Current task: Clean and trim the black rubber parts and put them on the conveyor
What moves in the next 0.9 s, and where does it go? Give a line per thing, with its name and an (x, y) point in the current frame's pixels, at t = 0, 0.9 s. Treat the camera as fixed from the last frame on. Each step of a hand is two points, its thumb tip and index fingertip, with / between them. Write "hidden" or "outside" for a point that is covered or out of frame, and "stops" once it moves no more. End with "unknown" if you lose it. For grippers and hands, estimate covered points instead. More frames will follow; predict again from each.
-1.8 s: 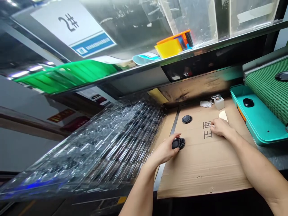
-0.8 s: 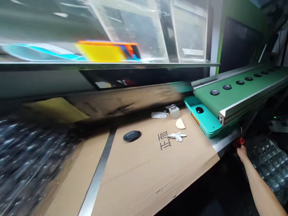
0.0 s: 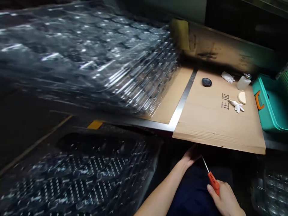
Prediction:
orange air blow gun: (213, 182) (213, 172)
right hand: (210, 183)/(212, 191) (211, 174)/(215, 184)

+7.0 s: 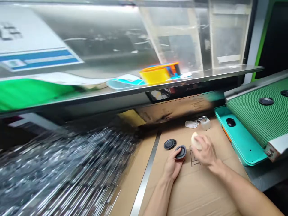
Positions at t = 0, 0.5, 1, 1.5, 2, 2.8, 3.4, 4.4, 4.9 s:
black round rubber part: (180, 152) (175, 152) (180, 148) (181, 148) (180, 149) (182, 147) (183, 148) (182, 148) (181, 149)
white wiping cloth: (209, 154) (209, 154) (209, 154) (209, 154) (209, 154) (202, 148) (204, 113) (186, 135) (182, 150)
cream half-round sponge: (196, 141) (176, 148) (181, 141) (185, 140) (185, 148) (203, 138) stops
left hand: (182, 148)/(181, 145) (175, 144)/(181, 140) (177, 143)/(181, 142) (176, 144)/(182, 143) (176, 143)/(182, 142) (177, 143)/(183, 142) stops
right hand: (193, 146)/(193, 139) (177, 152)/(176, 145) (181, 153)/(180, 146) (186, 148)/(185, 142) (186, 155)/(186, 143) (203, 150)/(204, 150) (208, 115)/(206, 111) (187, 134)/(187, 131) (182, 149)/(179, 149)

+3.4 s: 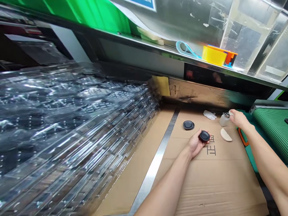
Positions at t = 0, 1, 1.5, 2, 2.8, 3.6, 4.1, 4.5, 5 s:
white wiping cloth: (230, 113) (216, 125) (206, 138) (207, 141) (206, 142) (208, 134) (209, 135) (208, 136) (212, 137)
right hand: (233, 117)/(230, 112) (217, 125)/(214, 122) (204, 137)/(201, 136) (204, 140)/(200, 138) (205, 141)/(202, 141) (208, 134)/(206, 134) (209, 137)/(208, 137) (208, 138)/(207, 137) (210, 138)/(208, 139)

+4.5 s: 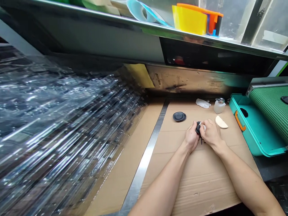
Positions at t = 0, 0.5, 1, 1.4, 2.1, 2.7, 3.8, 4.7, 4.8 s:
black round rubber part: (198, 128) (201, 129) (200, 127) (193, 124) (196, 126) (191, 124) (203, 135) (205, 137) (205, 138)
white wiping cloth: (202, 125) (206, 125) (208, 125) (211, 129) (200, 140) (223, 139) (203, 127) (206, 127) (205, 129)
left hand: (198, 120)/(203, 123) (198, 120)/(203, 123) (194, 120)/(201, 121) (188, 120)/(197, 119) (193, 120)/(200, 120) (186, 120)/(196, 118) (200, 121)/(205, 137) (204, 122)/(206, 141) (204, 122)/(207, 141)
right hand: (202, 126)/(201, 125) (204, 127)/(202, 128) (206, 126)/(205, 127) (211, 128)/(210, 130) (199, 135)/(196, 137) (218, 124)/(220, 120) (204, 128)/(203, 130) (206, 130)/(206, 133) (206, 131)/(207, 134)

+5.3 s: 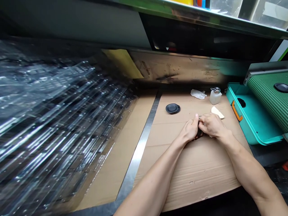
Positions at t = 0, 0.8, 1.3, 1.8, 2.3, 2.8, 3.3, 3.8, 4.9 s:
black round rubber part: (199, 129) (199, 130) (189, 119) (187, 119) (189, 117) (188, 117) (187, 116) (191, 119) (185, 121)
white wiping cloth: (201, 119) (210, 136) (212, 128) (216, 137) (219, 136) stops
cream half-round sponge: (217, 112) (217, 112) (217, 112) (217, 112) (191, 114) (194, 110) (194, 118) (196, 114) (188, 117)
left hand: (198, 113)/(202, 134) (199, 115)/(202, 134) (186, 114)/(196, 118) (184, 115)/(194, 115) (187, 113)/(193, 110) (185, 112)/(192, 111) (182, 111)/(190, 110) (186, 112)/(193, 112) (185, 112)/(193, 111)
right hand: (200, 122)/(201, 126) (201, 123)/(202, 126) (207, 116)/(205, 119) (208, 120)/(210, 123) (194, 119)/(193, 113) (190, 122)/(186, 117) (194, 121)/(193, 112) (196, 123)/(192, 118) (190, 122)/(187, 115)

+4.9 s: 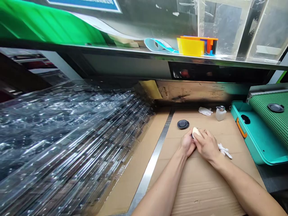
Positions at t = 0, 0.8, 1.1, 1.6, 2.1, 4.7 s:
black round rubber part: (194, 136) (202, 133) (201, 138) (183, 138) (181, 135) hidden
cream half-round sponge: (197, 133) (216, 127) (216, 126) (216, 126) (215, 127) (221, 123)
left hand: (193, 128)/(200, 127) (209, 137)/(198, 121) (207, 136)/(202, 136) (190, 135)/(181, 135) (186, 138)/(182, 130) (195, 209)/(196, 204)
right hand: (198, 136)/(195, 131) (216, 129)/(216, 125) (215, 129)/(216, 125) (214, 128)/(215, 125) (214, 129)/(214, 127) outside

